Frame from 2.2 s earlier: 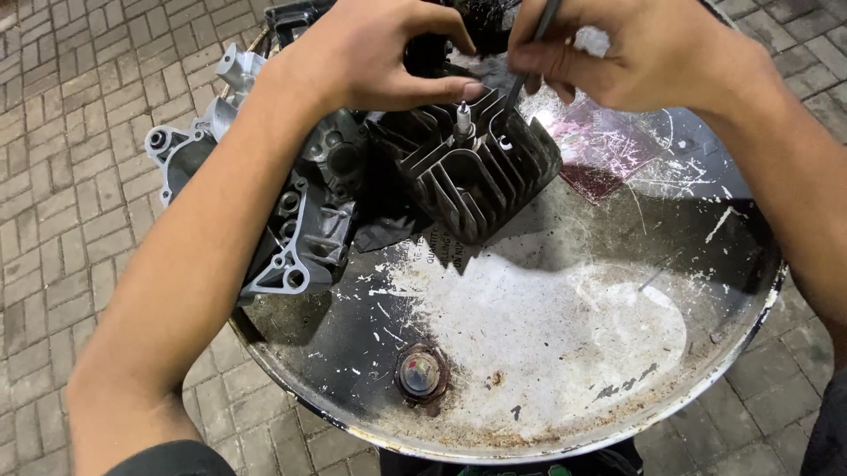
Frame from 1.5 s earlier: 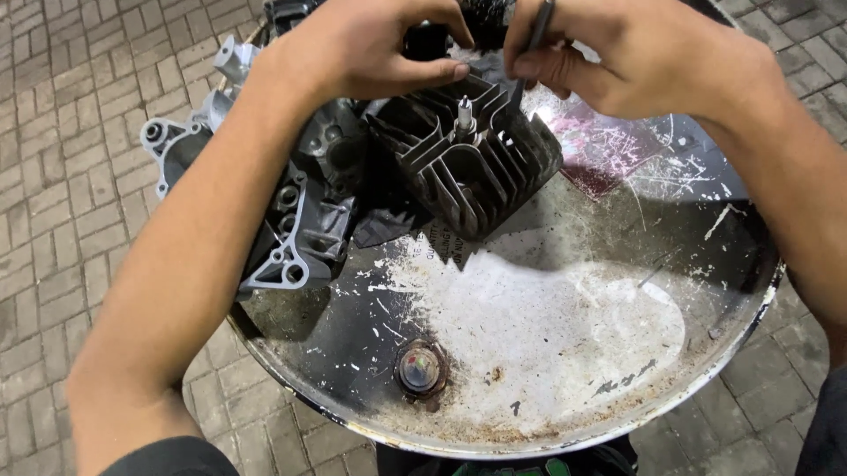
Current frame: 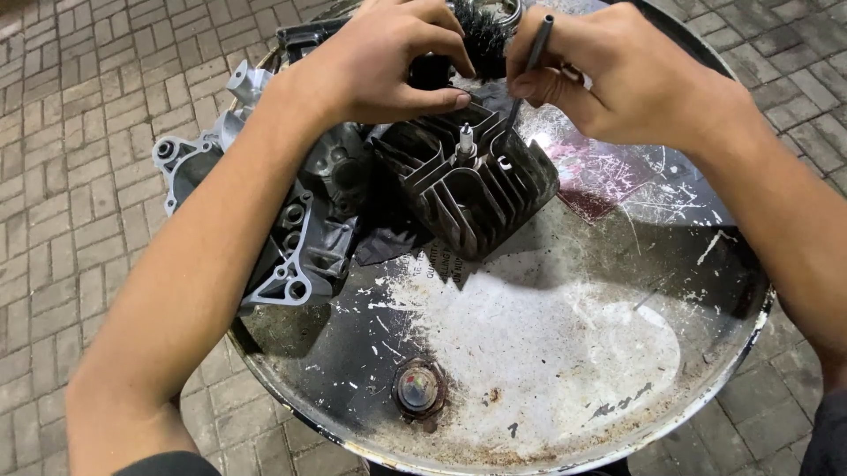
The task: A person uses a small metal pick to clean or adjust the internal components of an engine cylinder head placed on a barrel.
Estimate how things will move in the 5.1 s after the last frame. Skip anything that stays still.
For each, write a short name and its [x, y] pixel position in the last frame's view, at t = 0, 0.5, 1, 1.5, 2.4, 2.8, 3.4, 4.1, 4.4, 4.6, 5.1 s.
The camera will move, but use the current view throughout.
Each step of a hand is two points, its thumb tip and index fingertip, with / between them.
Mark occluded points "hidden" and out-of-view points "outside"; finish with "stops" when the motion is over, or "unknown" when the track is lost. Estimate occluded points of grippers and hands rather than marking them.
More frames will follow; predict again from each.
thin metal pick: [528, 71] [534, 67] [547, 58] [540, 74] [548, 85] [543, 88] [543, 88] [554, 77] [552, 75] [544, 76] [537, 72]
right hand: [514, 81]/[515, 74] [520, 72]/[521, 66] [531, 49]/[534, 56] [524, 76]/[524, 77] [532, 106]/[521, 102] [535, 104]/[522, 99] [531, 107]/[520, 102] [545, 79]/[541, 76] [541, 77]/[534, 72] [526, 84]/[525, 73] [516, 97]/[516, 93]

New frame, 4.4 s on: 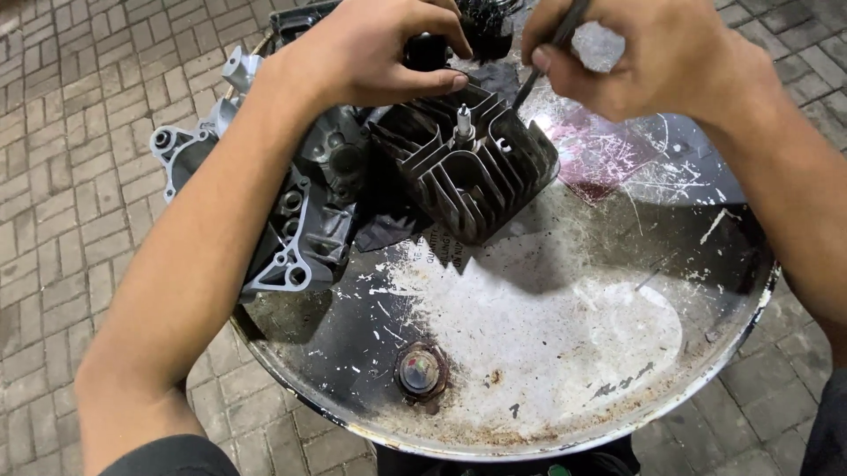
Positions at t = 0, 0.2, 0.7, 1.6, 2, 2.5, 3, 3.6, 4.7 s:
thin metal pick: [549, 53] [541, 54] [533, 50] [538, 51] [526, 61] [540, 49] [521, 63] [527, 55] [533, 54]
left hand: [460, 84]/[465, 58] [462, 84]/[465, 58] [460, 84]/[464, 59] [460, 85]/[465, 59] [462, 84]/[464, 55] [461, 83]/[466, 53] [462, 85]/[462, 57] [425, 108]/[476, 55] [445, 131]/[481, 25]
right hand: [537, 55]/[530, 50] [522, 63]/[521, 51] [512, 77]/[512, 73] [512, 32]/[532, 41] [498, 82]/[519, 73] [517, 52]/[536, 50] [497, 78]/[518, 70] [504, 84]/[517, 68] [513, 51]/[525, 49]

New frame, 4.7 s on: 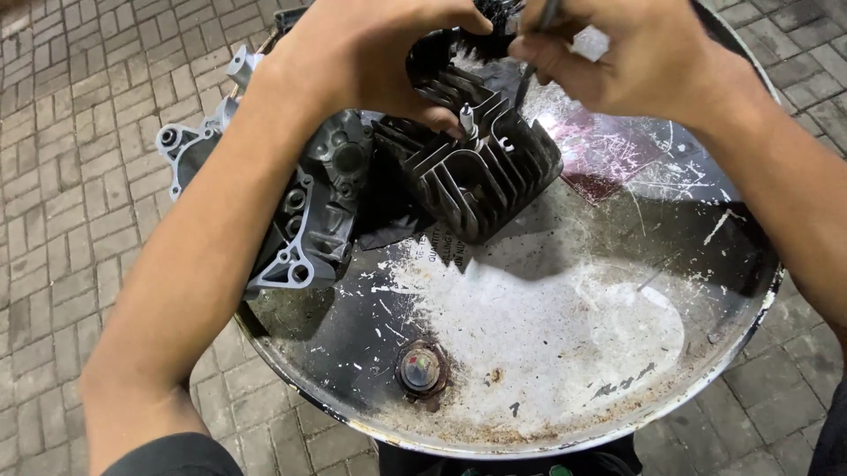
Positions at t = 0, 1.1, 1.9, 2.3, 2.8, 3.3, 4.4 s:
left hand: [446, 127]/[483, 21] [471, 142]/[483, 128] [477, 127]/[471, 117] [488, 123]/[447, 122] [482, 107]/[444, 122] [483, 129]/[487, 84] [456, 118]/[478, 112]
right hand: [514, 47]/[527, 45] [503, 60]/[524, 54] [509, 64]/[522, 54] [510, 49]/[526, 40] [508, 50]/[526, 45] [506, 68]/[522, 53] [507, 64]/[518, 60]

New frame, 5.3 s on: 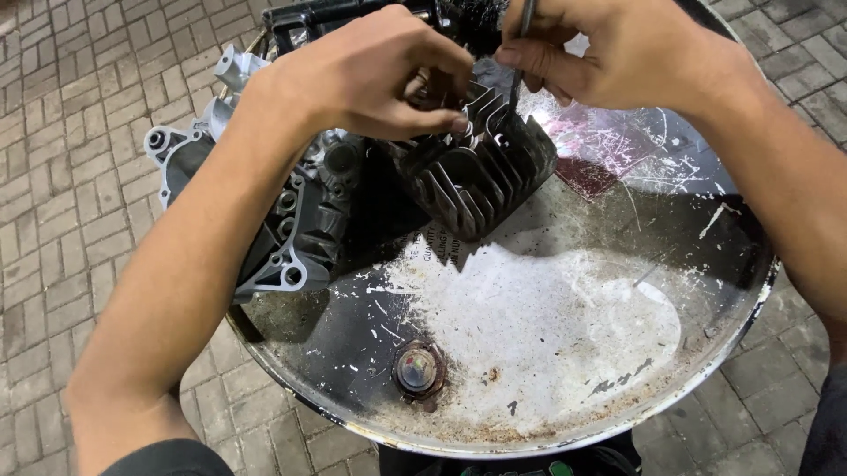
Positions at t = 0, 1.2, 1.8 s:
left hand: [462, 126]/[456, 113] [477, 125]/[475, 110] [482, 115]/[456, 119]
right hand: [502, 56]/[511, 61] [501, 58]/[515, 57] [520, 26]/[562, 49]

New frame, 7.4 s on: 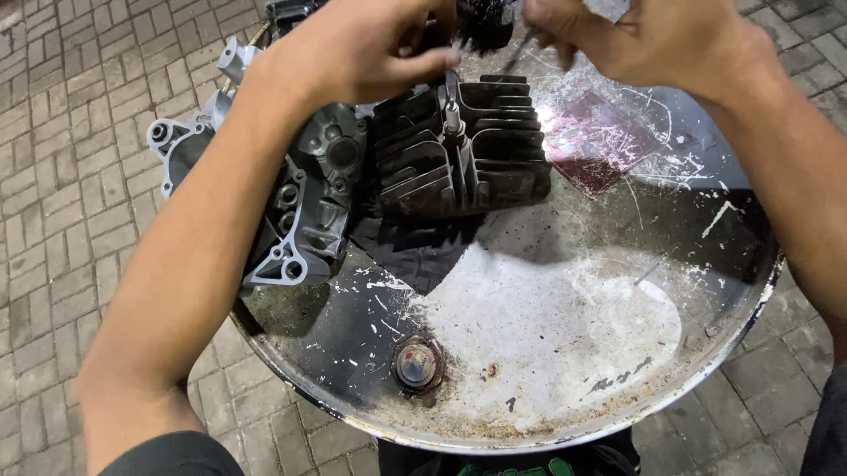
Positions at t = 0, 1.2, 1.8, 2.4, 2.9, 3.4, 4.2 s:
thin metal pick: [527, 37] [537, 48] [545, 34] [539, 41] [530, 52] [514, 61] [535, 58]
left hand: [452, 64]/[441, 42] [455, 94]/[435, 87] stops
right hand: [526, 20]/[536, 34] [517, 48]/[521, 39] [516, 38]/[525, 41] [515, 40]/[520, 50] [509, 58]/[518, 65] [506, 58]/[499, 71] [512, 56]/[522, 62]

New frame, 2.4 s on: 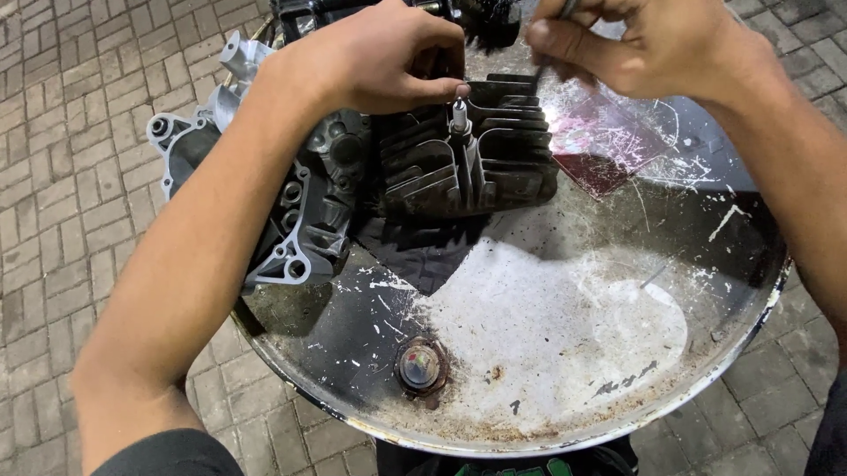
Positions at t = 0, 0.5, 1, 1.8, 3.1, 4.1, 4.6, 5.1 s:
thin metal pick: [552, 40] [542, 51] [526, 59] [547, 57] [555, 51] [495, 34] [532, 16] [531, 6]
left hand: [464, 92]/[442, 79] [465, 93]/[447, 80] [465, 94]/[443, 80] [464, 92]/[448, 80] [463, 94]/[448, 79] [467, 81]/[478, 73] [477, 81]/[481, 78] [478, 81]/[481, 77]
right hand: [527, 38]/[532, 48] [520, 57]/[529, 63] [518, 56]/[510, 69] [524, 54]/[534, 60] [528, 61]/[539, 63] [493, 86]/[507, 77] [511, 86]/[493, 91] [518, 79]/[501, 73]

